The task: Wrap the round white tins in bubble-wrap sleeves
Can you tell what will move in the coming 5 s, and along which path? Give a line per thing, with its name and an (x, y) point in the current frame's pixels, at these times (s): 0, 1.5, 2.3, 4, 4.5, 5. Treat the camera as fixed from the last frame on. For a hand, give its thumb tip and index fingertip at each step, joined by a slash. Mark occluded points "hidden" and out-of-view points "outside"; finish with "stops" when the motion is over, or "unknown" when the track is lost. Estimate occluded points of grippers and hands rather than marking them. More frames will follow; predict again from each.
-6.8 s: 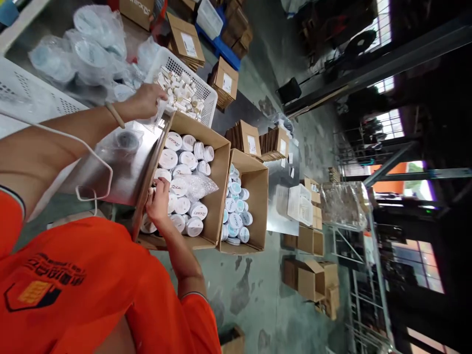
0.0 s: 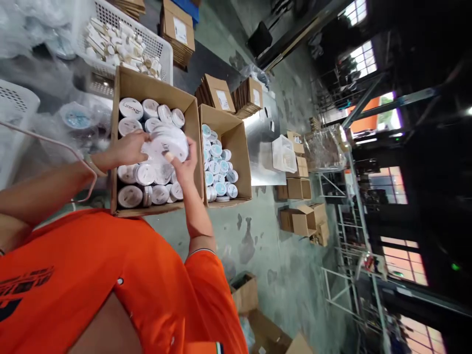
bubble-wrap sleeve: hidden (165, 158) (163, 153) (165, 157) (157, 164) (155, 167)
left hand: (146, 155)/(151, 142) (94, 88)/(100, 72) (165, 139)/(158, 136) (142, 158)/(144, 161) (136, 167)/(135, 169) (139, 163)/(142, 163)
right hand: (168, 151)/(180, 140) (170, 156)/(173, 157) (166, 167)/(170, 158) (179, 185)/(181, 181) unknown

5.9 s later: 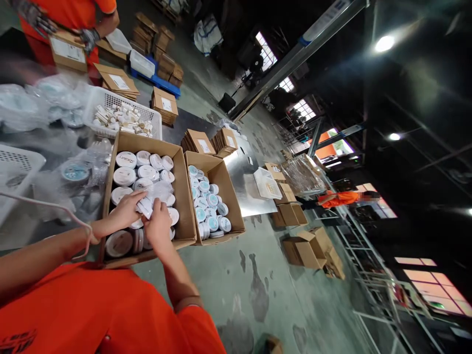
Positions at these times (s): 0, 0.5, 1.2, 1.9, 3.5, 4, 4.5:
round white tin: (147, 206) (146, 191) hidden hidden hidden hidden hidden
bubble-wrap sleeve: hidden hidden (52, 192) hidden (159, 193) (158, 193) (145, 195)
round white tin: hidden hidden hidden hidden hidden (197, 187) (154, 190)
left hand: (137, 213)/(150, 195) (140, 197)/(148, 180) (62, 154)/(60, 151) unknown
right hand: (144, 217)/(153, 200) (156, 205)/(155, 197) (153, 214)/(152, 213) (132, 202)/(140, 193) unknown

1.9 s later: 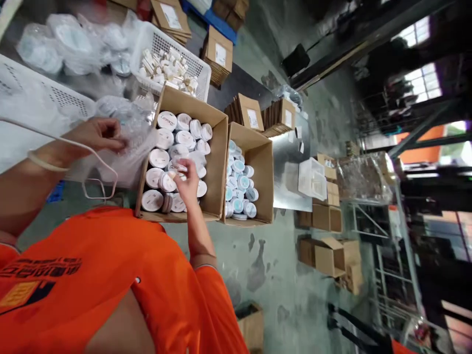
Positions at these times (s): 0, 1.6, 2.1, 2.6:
bubble-wrap sleeve: hidden (195, 164) (194, 164) (181, 164)
round white tin: hidden hidden (239, 166) (192, 160)

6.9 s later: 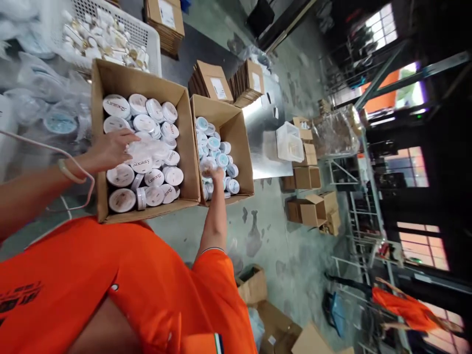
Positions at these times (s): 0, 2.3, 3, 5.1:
right hand: (211, 160)/(215, 161) (119, 162)/(120, 159) (156, 138)/(155, 148) (235, 168)/(237, 164)

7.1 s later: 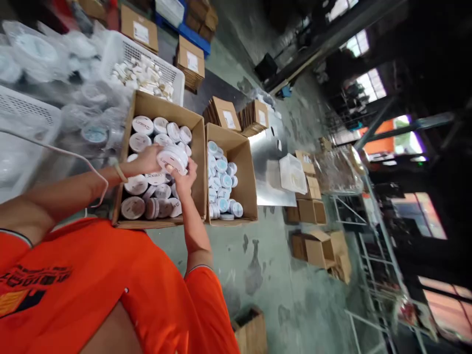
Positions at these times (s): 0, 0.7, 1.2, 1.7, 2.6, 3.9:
bubble-wrap sleeve: (161, 162) (164, 160) (150, 143) (126, 127) (87, 101) hidden
round white tin: (173, 159) (166, 162) (153, 142) (129, 126) (89, 100) hidden
bubble-wrap sleeve: hidden hidden hidden hidden outside (166, 143)
left hand: (159, 166)/(166, 154) (159, 170)/(170, 163) (138, 144)/(149, 135) unknown
right hand: (169, 166)/(180, 157) (170, 169)/(170, 165) (159, 154)/(175, 139) (145, 176)/(148, 170) (144, 178)/(146, 175) (165, 152)/(165, 160)

